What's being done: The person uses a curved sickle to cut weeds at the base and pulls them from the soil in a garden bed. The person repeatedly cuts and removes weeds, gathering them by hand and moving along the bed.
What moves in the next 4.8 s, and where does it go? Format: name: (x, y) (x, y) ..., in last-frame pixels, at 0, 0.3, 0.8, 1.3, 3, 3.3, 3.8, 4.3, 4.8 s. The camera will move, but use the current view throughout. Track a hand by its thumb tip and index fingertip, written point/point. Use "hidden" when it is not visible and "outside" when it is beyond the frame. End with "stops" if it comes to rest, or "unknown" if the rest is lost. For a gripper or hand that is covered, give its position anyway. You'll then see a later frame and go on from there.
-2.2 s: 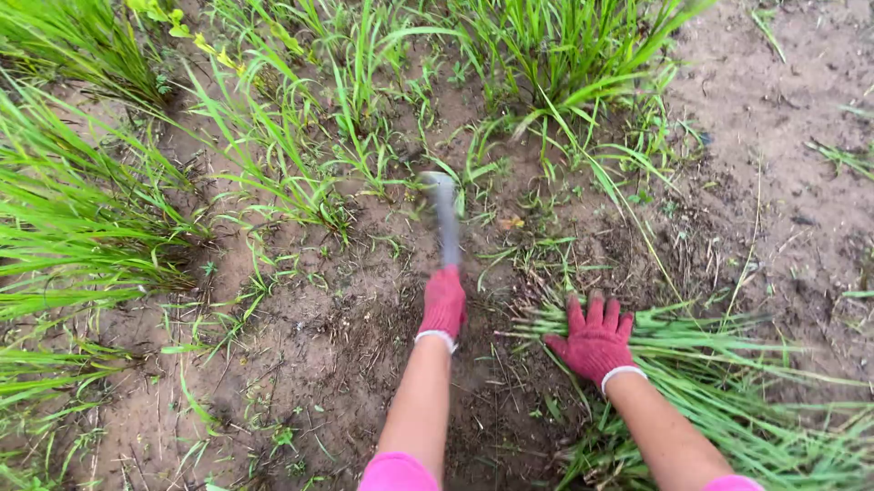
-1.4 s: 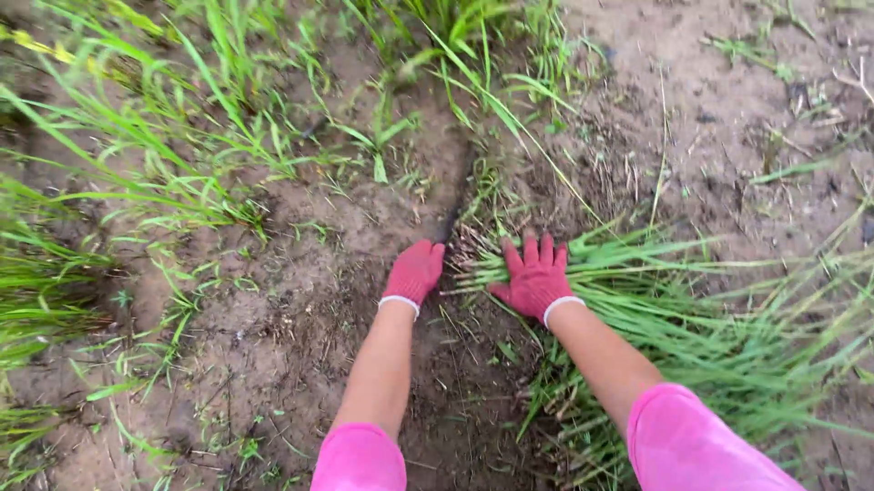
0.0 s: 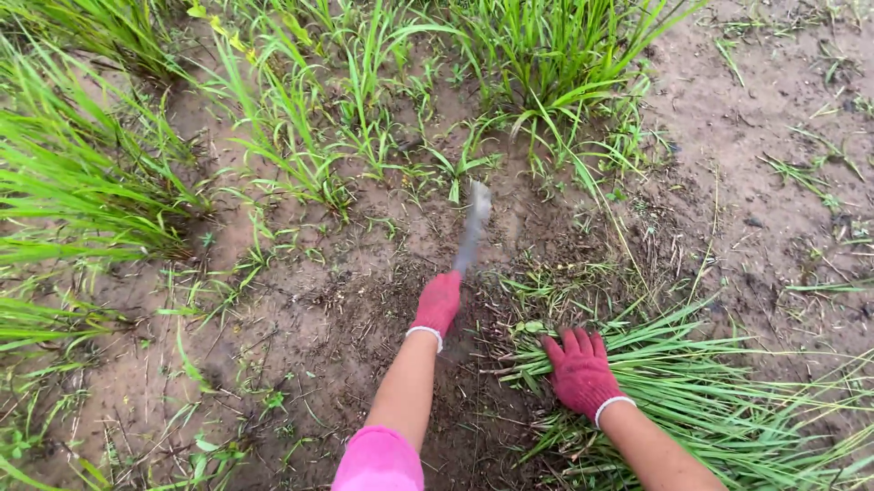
curved metal sickle: (471, 237) (467, 241) (474, 268) (493, 284) (468, 151) (440, 146) (444, 161) (437, 158) (440, 154)
large bundle of cut grass: (649, 371) (649, 370) (648, 366) (684, 386) hidden (591, 328) (610, 336) (588, 319) (588, 319)
left hand: (458, 258)/(462, 297) (445, 272)/(452, 294) (458, 301)/(458, 324) (482, 328)/(475, 345) (443, 187)/(446, 196) (419, 185)/(417, 201) (419, 188)/(414, 203) (412, 187)/(408, 204) (432, 195)/(430, 216)
right hand: (548, 373)/(543, 334) (551, 371)/(545, 333) (554, 368)/(544, 331) (555, 374)/(536, 354) unknown

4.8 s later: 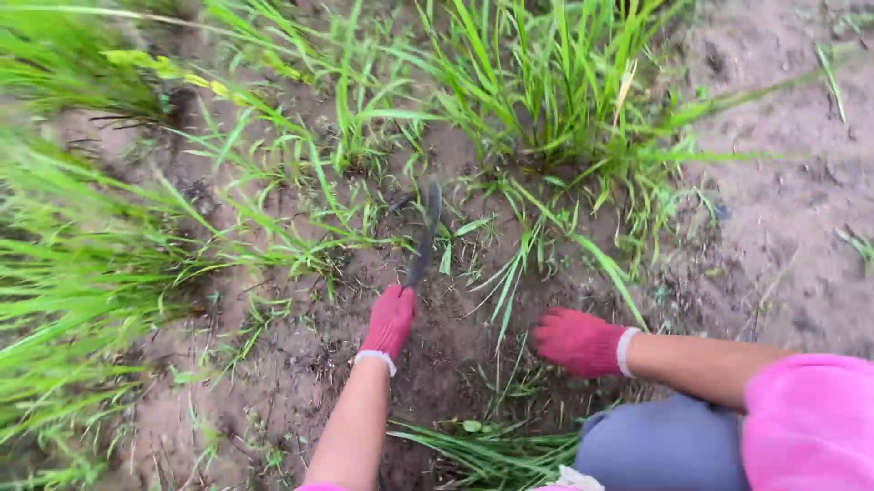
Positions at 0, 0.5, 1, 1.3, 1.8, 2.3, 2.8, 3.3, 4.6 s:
curved metal sickle: (426, 240) (475, 240) (467, 248) (476, 242) (587, 300) (540, 250) (600, 331) (537, 262) (519, 274)
small handful of grass blades: (512, 280) (534, 275) (574, 296) (608, 311) (656, 326) (658, 327) (660, 316) (660, 325) (712, 314)
left hand: (414, 292)/(414, 309) (452, 291)/(453, 286) (489, 309)/(480, 291) (490, 309)/(487, 292) (553, 333)/(556, 312) (537, 329)/(546, 312) (573, 348)/(580, 327) (532, 328)/(536, 308) (488, 318)/(489, 302)
right hand: (539, 357)/(550, 350) (554, 263)/(556, 272) (596, 268)/(592, 265) (609, 284)/(611, 288) (679, 300)/(680, 306) (690, 320)/(689, 322) (698, 304)/(692, 308) (702, 317)/(693, 319) (741, 327)/(744, 319)

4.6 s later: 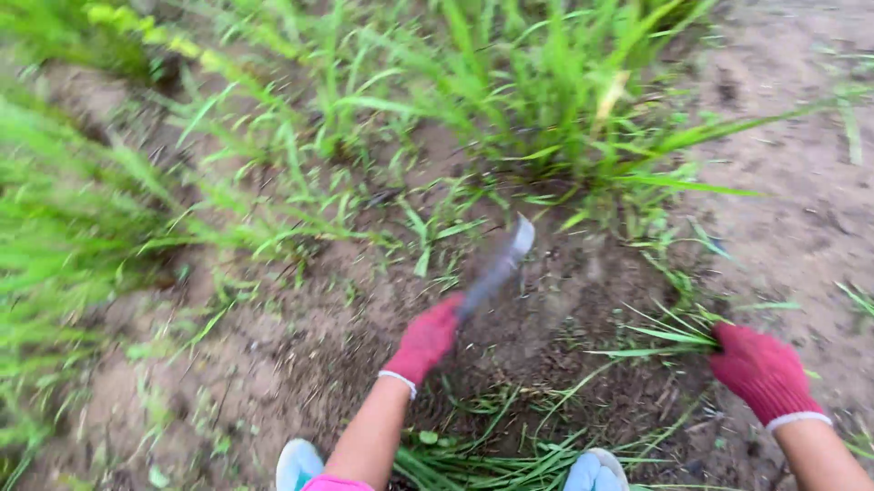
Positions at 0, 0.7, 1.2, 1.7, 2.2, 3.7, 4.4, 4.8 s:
curved metal sickle: (494, 276) (407, 290) (413, 244) (434, 282) (382, 219) (444, 254) (444, 264) (447, 273)
small handful of grass blades: (690, 341) (588, 353) (605, 403) (579, 394) (587, 394) (324, 252) (375, 218) (407, 320)
left hand: (456, 317)/(460, 301) (391, 315)/(401, 302) (395, 286)/(408, 287) (412, 308)/(421, 294) (382, 257)/(400, 273) (432, 272)/(441, 264) (422, 302)/(426, 284) (421, 305)/(430, 286)
right hand: (717, 358)/(721, 350) (678, 349)/(680, 341) (695, 406)/(702, 406) (673, 399)/(682, 406) (680, 403)/(688, 403) (480, 262)/(482, 251) (499, 214)/(497, 203) (512, 317)/(507, 314)

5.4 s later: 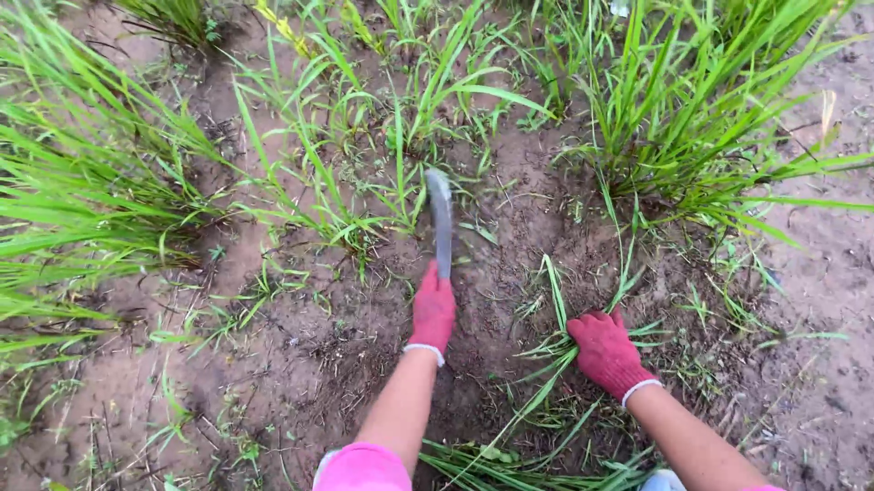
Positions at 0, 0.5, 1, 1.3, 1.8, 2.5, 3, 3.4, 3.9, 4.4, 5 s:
curved metal sickle: (442, 229) (480, 246) (440, 203) (487, 211) (550, 260) (491, 269) (483, 229) (484, 179) (491, 174) (575, 223) (500, 138)
small handful of grass blades: (564, 348) (561, 340) (559, 341) (561, 344) (561, 346) (555, 368) stops
tall clump of long grass: (669, 143) (669, 143) (669, 143) (669, 143) (669, 143) (669, 143) (669, 143) (696, 149) (749, 210) (774, 229) (764, 285)
left hand: (459, 283)/(456, 269) (456, 283)/(456, 267) (459, 242)/(451, 245) (479, 253)/(475, 242) (510, 269)/(515, 252) (468, 320)/(465, 299) (457, 282)/(456, 258) (477, 221)/(473, 207) (519, 236)/(516, 217) (555, 254)/(559, 236) (550, 222)/(547, 229)
right hand: (587, 346)/(571, 332) (581, 336)/(570, 331) (581, 338)/(568, 330) (582, 337)/(568, 328) (585, 340)/(569, 329) (539, 278)/(538, 234) (534, 227)/(536, 234) (570, 177)/(574, 186) (613, 191)/(619, 202) (637, 200)/(632, 202) (650, 221)/(645, 216)

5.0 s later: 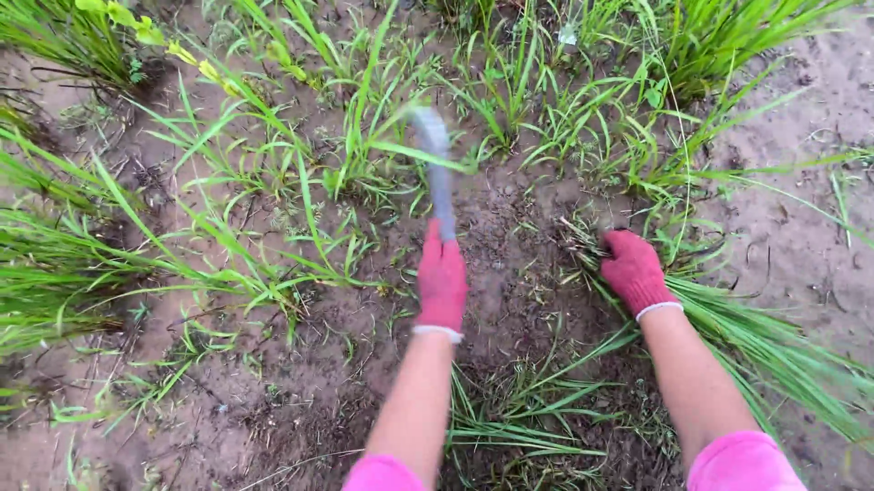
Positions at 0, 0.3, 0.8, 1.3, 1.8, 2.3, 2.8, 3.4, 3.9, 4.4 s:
curved metal sickle: (440, 180) (541, 279) (643, 280) (533, 247) (571, 281) (573, 245) (489, 200) (585, 280) (574, 284) (593, 299)
tall clump of long grass: (724, 327) (736, 339) (732, 336) (757, 325) (821, 307) (803, 309) (792, 354) (821, 368) (839, 349) (822, 377)
left hand: (493, 269)/(494, 273) (516, 331)/(529, 297) (528, 406)/(501, 432) (502, 327)/(498, 310) (546, 321)/(540, 306) (540, 292)/(538, 287) (495, 255)/(483, 237) (547, 329)/(552, 308) (537, 321)/(543, 302) (563, 339)/(573, 315)
right hand: (607, 257)/(603, 250) (606, 263)/(603, 256) (596, 255)/(595, 253) (601, 273)/(604, 279) (644, 286)/(639, 286) (648, 287)/(639, 278) (651, 292)/(649, 280) (677, 311)/(677, 295) (639, 278)/(629, 243) (653, 328)/(652, 324)

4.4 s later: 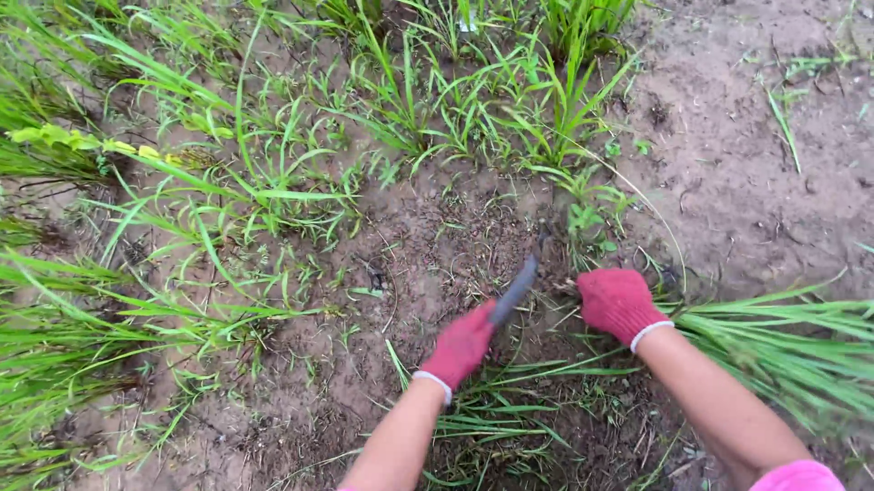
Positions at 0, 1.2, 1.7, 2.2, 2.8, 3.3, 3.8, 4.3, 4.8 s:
curved metal sickle: (516, 289) (511, 217) (582, 297) (562, 263) (541, 310) (595, 324) (507, 261) (451, 323) (242, 427)
tall clump of long grass: (731, 334) (842, 353) (850, 351) (855, 343) (805, 316) (801, 366) (801, 381) (686, 336) (686, 336)
left hand: (491, 334)/(500, 308) (496, 279)/(497, 271) (528, 323)/(562, 314) (506, 311)/(533, 286) (502, 343)/(507, 322) (540, 358)/(550, 341) (504, 345)/(507, 326) (424, 381)/(428, 357) (193, 470)/(230, 443)
right hand: (593, 303)/(593, 298) (690, 308)/(690, 294) (702, 306)/(705, 291) (700, 296)/(716, 289) (642, 252)/(644, 249) (643, 368)/(618, 350) (653, 380)/(630, 358) (544, 404)/(517, 329) (496, 400)/(495, 360)

